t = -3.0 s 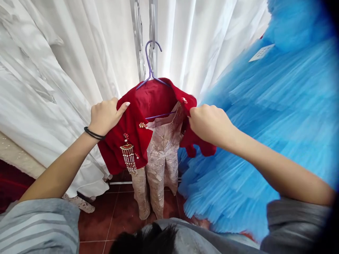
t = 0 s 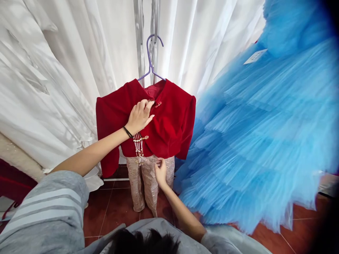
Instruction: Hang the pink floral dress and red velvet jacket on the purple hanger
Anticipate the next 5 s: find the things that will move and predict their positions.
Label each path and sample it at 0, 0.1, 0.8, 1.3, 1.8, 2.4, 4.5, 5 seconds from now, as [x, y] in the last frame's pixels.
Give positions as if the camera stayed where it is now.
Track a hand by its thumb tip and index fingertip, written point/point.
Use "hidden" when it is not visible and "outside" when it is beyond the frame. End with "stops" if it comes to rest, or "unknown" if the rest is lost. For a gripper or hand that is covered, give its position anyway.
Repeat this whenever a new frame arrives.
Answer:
pink floral dress: [149, 173] [149, 173] [149, 173] [149, 173] [149, 173] [149, 173] [149, 173] [149, 144]
left hand: [152, 115]/[153, 104] [149, 114]/[149, 111] [142, 103]/[141, 107] [142, 106]/[140, 110] [126, 102]/[128, 103] [134, 85]/[139, 83] [114, 161]/[115, 163] [125, 123]/[120, 109]
right hand: [155, 163]/[151, 157] [154, 164]/[152, 159] [171, 153]/[170, 152] [175, 154]/[174, 157] [178, 143]/[177, 143] [153, 89]/[150, 90] unknown

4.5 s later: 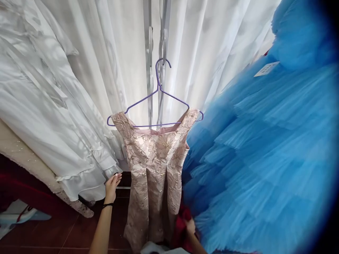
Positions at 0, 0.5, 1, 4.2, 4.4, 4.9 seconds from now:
pink floral dress: [156, 168] [155, 163] [156, 164] [156, 209] [158, 191] [157, 187]
left hand: [120, 173]/[121, 174] [132, 137]/[129, 124] [125, 113]/[123, 109] [132, 198]/[132, 197] [124, 189]/[123, 181] [124, 160]/[114, 152]

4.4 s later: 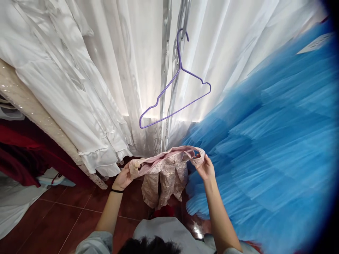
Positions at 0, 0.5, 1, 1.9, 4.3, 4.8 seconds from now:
red velvet jacket: [165, 212] [165, 212] [165, 212] [165, 212] [190, 175] [198, 187]
pink floral dress: [165, 174] [165, 167] [168, 159] [174, 145] [172, 149] [172, 149]
left hand: [134, 167]/[133, 160] [137, 137]/[127, 129] [149, 112]/[145, 109] [126, 100]/[127, 96] [171, 185]/[167, 174] [144, 157]/[144, 154]
right hand: [201, 153]/[197, 152] [209, 143]/[216, 136] [206, 131]/[210, 125] [212, 106]/[212, 102] unknown

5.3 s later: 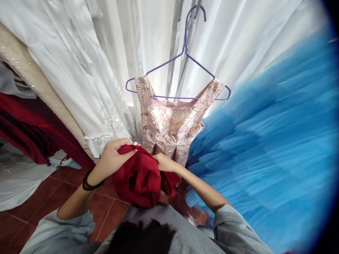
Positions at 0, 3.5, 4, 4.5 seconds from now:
red velvet jacket: [143, 176] [150, 110] [151, 111] [159, 110]
left hand: [134, 148]/[123, 154] [159, 71]/[151, 82] [159, 71]/[150, 82] [160, 75]/[154, 83]

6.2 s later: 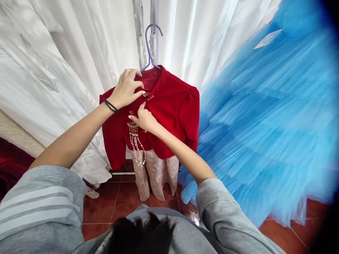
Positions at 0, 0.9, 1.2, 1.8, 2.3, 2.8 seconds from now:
left hand: [144, 92]/[144, 90] [138, 103]/[137, 107] [104, 90]/[105, 87] [118, 112]/[109, 94] [147, 99]/[146, 103] [154, 116]/[155, 101]
right hand: [130, 118]/[140, 105] [175, 147]/[179, 151] [151, 102]/[151, 97] [158, 95]/[161, 92] [149, 110]/[157, 120] [144, 150]/[145, 142]

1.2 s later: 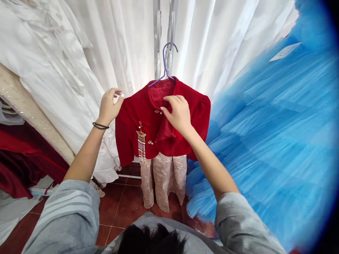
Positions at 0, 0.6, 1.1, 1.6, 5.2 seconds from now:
pink floral dress: [163, 175] [163, 175] [163, 175] [163, 175] [159, 157]
left hand: [123, 97]/[123, 94] [132, 116]/[126, 100] [159, 106]/[158, 109] [164, 122]/[167, 108] [140, 161]/[140, 163]
right hand: [163, 109]/[163, 104] [170, 102]/[173, 100] [161, 116]/[168, 125] [153, 154]/[153, 146] unknown

